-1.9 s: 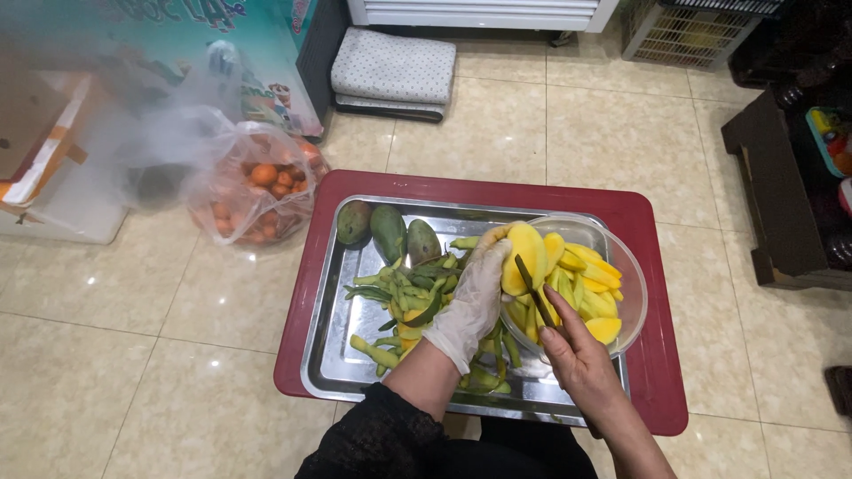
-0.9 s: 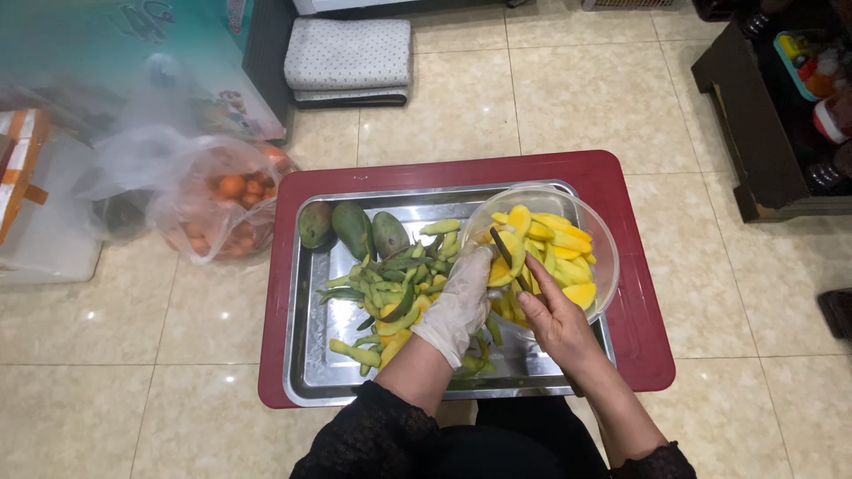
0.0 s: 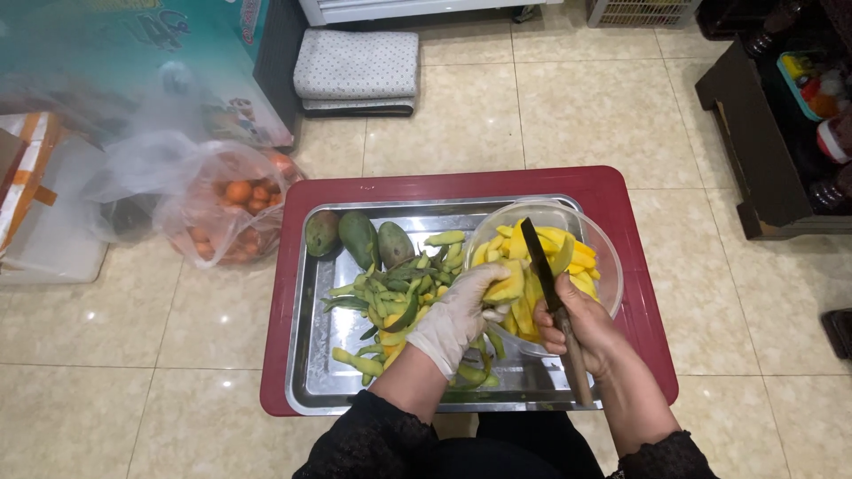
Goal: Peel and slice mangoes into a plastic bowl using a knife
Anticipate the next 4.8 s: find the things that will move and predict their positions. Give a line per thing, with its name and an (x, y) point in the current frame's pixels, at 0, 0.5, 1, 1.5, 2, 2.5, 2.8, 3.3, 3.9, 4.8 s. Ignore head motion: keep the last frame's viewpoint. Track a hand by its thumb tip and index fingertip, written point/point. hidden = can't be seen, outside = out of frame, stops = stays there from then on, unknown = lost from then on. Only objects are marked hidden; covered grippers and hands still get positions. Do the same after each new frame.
knife with dark blade and wooden handle: (556, 309) (571, 319) (515, 350) (515, 352) (514, 333) (522, 335) (522, 338) (522, 325) (534, 326) (623, 298)
peeled yellow mango piece: (503, 282) (484, 275) (476, 266) (475, 268) (498, 290) (502, 300) (505, 302) (508, 306) (514, 322) hidden
left hand: (513, 270)/(507, 269) (490, 257)/(495, 251) (466, 245)/(478, 227) (458, 234)/(479, 222) (487, 259)/(512, 256) (479, 262)/(505, 250) (506, 274)/(514, 268) (503, 287)/(511, 281) (524, 325)/(528, 323) (551, 276)/(521, 244)
right hand: (562, 271)/(539, 301) (579, 277)/(531, 289) (515, 360)/(512, 315) (515, 363)/(515, 318) (512, 341)/(517, 291) (512, 355)/(522, 287) (510, 352)/(519, 285) (516, 343)/(514, 272) (528, 345)/(528, 271) (600, 300)/(614, 261)

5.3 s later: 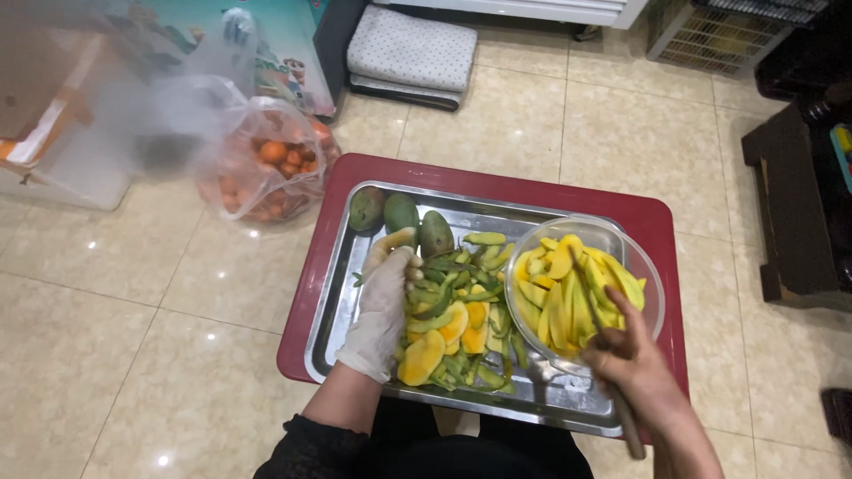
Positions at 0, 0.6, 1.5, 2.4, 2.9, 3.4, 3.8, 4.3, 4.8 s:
knife with dark blade and wooden handle: (606, 357) (478, 323) (490, 350) (487, 330) (499, 293) (477, 331) (477, 324) (473, 315) (471, 289)
large green mango: (401, 216) (401, 216) (420, 206) (424, 273) (453, 314) (437, 263) (434, 262) (432, 271) (436, 269)
left hand: (409, 255)/(410, 234) (416, 284)/(412, 249) (438, 206)/(405, 196) (435, 298)/(398, 243) (424, 278)/(437, 244) (401, 222)/(441, 230) (400, 226)/(435, 227) (401, 235)/(433, 241) (405, 240)/(425, 248)
right hand: (586, 357)/(608, 287) (469, 305)/(466, 281) (485, 334)/(479, 315) (484, 298)/(471, 306) (470, 304)/(484, 239) (444, 338)/(452, 271) (442, 323)/(450, 259) (437, 323)/(447, 261) (436, 293)/(450, 259)

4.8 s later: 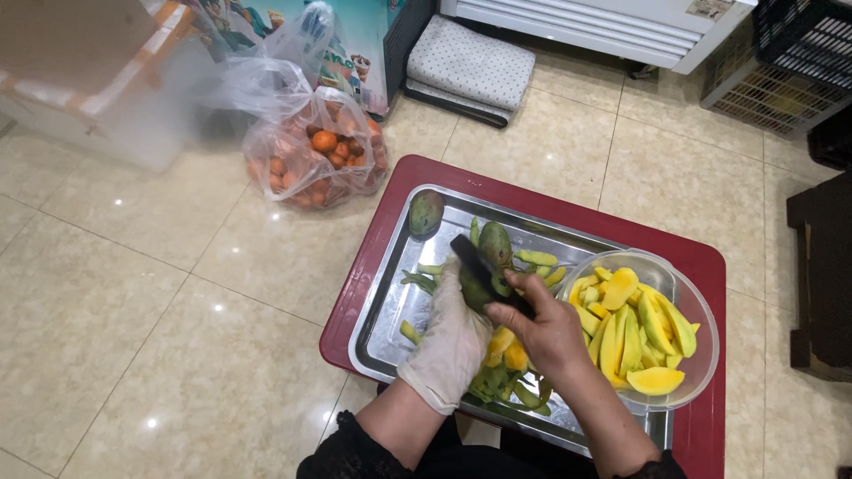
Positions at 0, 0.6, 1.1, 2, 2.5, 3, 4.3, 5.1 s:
knife with dark blade and wooden handle: (523, 307) (541, 344) (529, 330) (538, 329) (546, 336) (544, 325) (535, 329) (545, 313)
large green mango: (482, 283) (467, 277) (488, 296) (484, 301) (480, 297) (479, 298) (478, 308) (454, 282)
left hand: (461, 251)/(477, 262) (446, 243)/(469, 260) (475, 251)/(494, 265) (474, 257)/(491, 267) (471, 255)/(496, 262) (483, 253)/(486, 260) (476, 286)/(487, 276) (439, 250)/(463, 269)
right hand: (488, 308)/(503, 275) (508, 347)/(525, 283) (494, 333)/(507, 280) (508, 330)/(520, 277) (517, 336)/(528, 283) (512, 323)/(523, 276) (526, 292)/(512, 268) (512, 315)/(541, 262)

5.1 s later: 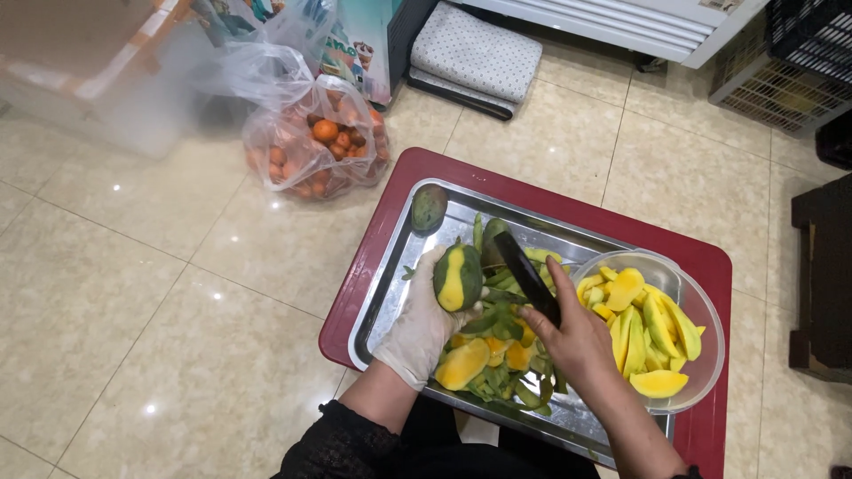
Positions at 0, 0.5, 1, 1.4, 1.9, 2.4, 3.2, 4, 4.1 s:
knife with dark blade and wooden handle: (551, 313) (531, 343) (525, 333) (513, 316) (531, 311) (546, 310) (530, 321) (529, 369) (529, 366)
large green mango: (458, 278) (459, 275) (467, 282) (474, 288) (476, 291) (486, 295) (482, 305) (458, 287) (460, 288)
left hand: (443, 246)/(467, 265) (442, 244)/(465, 257) (452, 249)/(471, 261) (464, 253)/(475, 259) (474, 255)/(478, 258) (479, 260)/(483, 258) (477, 282)/(481, 272) (440, 257)/(463, 268) (441, 260)/(461, 270)
right hand: (518, 314)/(548, 260) (503, 344)/(508, 293) (498, 331)/(508, 284) (484, 311)/(500, 272) (501, 309)/(513, 267) (523, 294)/(526, 269) (520, 273)/(507, 267) (501, 369)/(506, 319) (500, 367)/(507, 316)

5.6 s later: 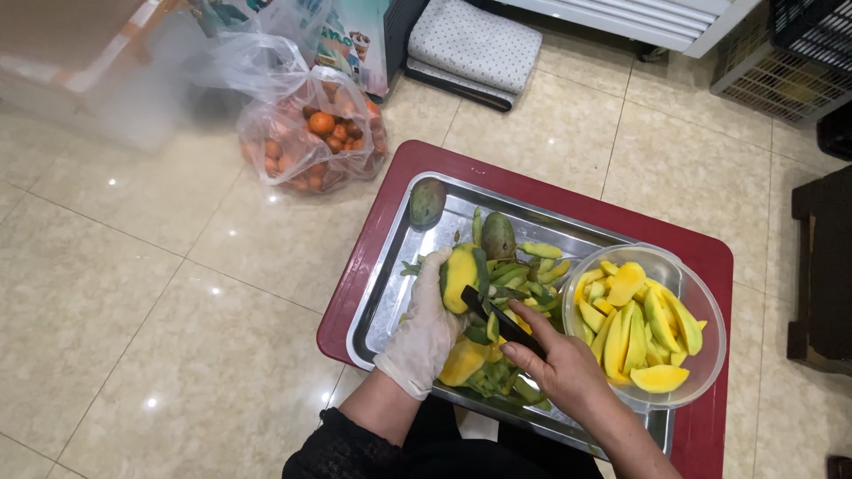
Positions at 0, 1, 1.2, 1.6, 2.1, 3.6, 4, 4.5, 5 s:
knife with dark blade and wooden handle: (538, 351) (530, 320) (534, 326) (532, 321) (529, 345) (529, 298) (547, 306) (551, 292) (564, 305)
large green mango: (463, 279) (472, 283) (468, 281) (466, 282) (468, 288) (484, 271) (487, 269) (492, 277) (504, 286)
left hand: (447, 250)/(465, 249) (458, 251)/(468, 264) (461, 250)/(468, 259) (459, 250)/(467, 253) (450, 258)/(470, 265) (471, 231)/(484, 251) (480, 232)/(486, 242) (488, 242)/(490, 248) (495, 255)/(503, 250)
right hand: (506, 346)/(509, 302) (495, 316)/(508, 271) (503, 319)/(514, 279) (504, 311)/(513, 274) (526, 300)/(525, 351) (496, 298)/(509, 257) (516, 304)/(525, 263) (525, 286)/(535, 246) (541, 264)/(539, 245)

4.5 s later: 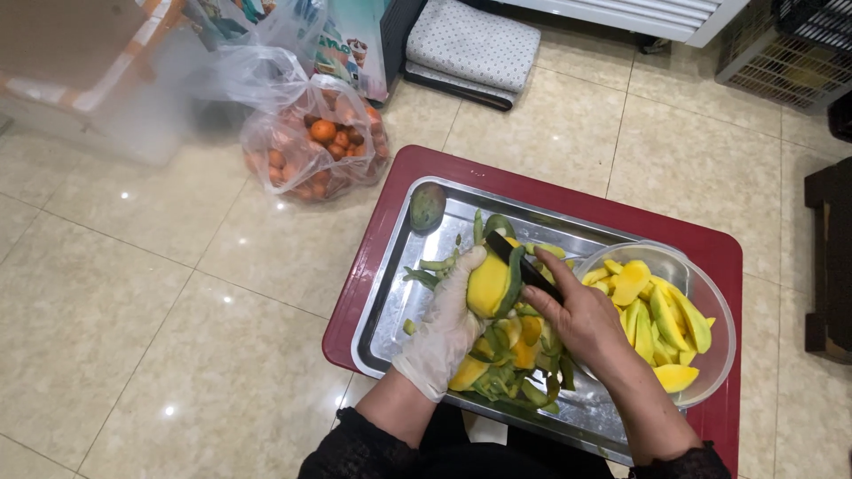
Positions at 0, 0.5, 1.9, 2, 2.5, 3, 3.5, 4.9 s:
knife with dark blade and wooden handle: (554, 294) (568, 307) (556, 320) (559, 307) (556, 334) (559, 300) (545, 325) (540, 380)
large green mango: (494, 281) (505, 290) (496, 306) (495, 313) (495, 305) (489, 317) (489, 363) (486, 298)
left hand: (488, 245)/(491, 252) (495, 258)/(503, 253) (476, 272)/(488, 263) (494, 282)/(505, 265) (487, 278)/(504, 259) (484, 293)/(503, 281) (499, 345)/(533, 306) (468, 262)/(491, 279)
right hand: (527, 289)/(536, 248) (543, 266)/(541, 247) (527, 318)/(537, 269) (531, 309)/(543, 261) (524, 335)/(536, 281) (527, 299)/(553, 251) (533, 330)/(550, 266) (515, 387)/(528, 323)

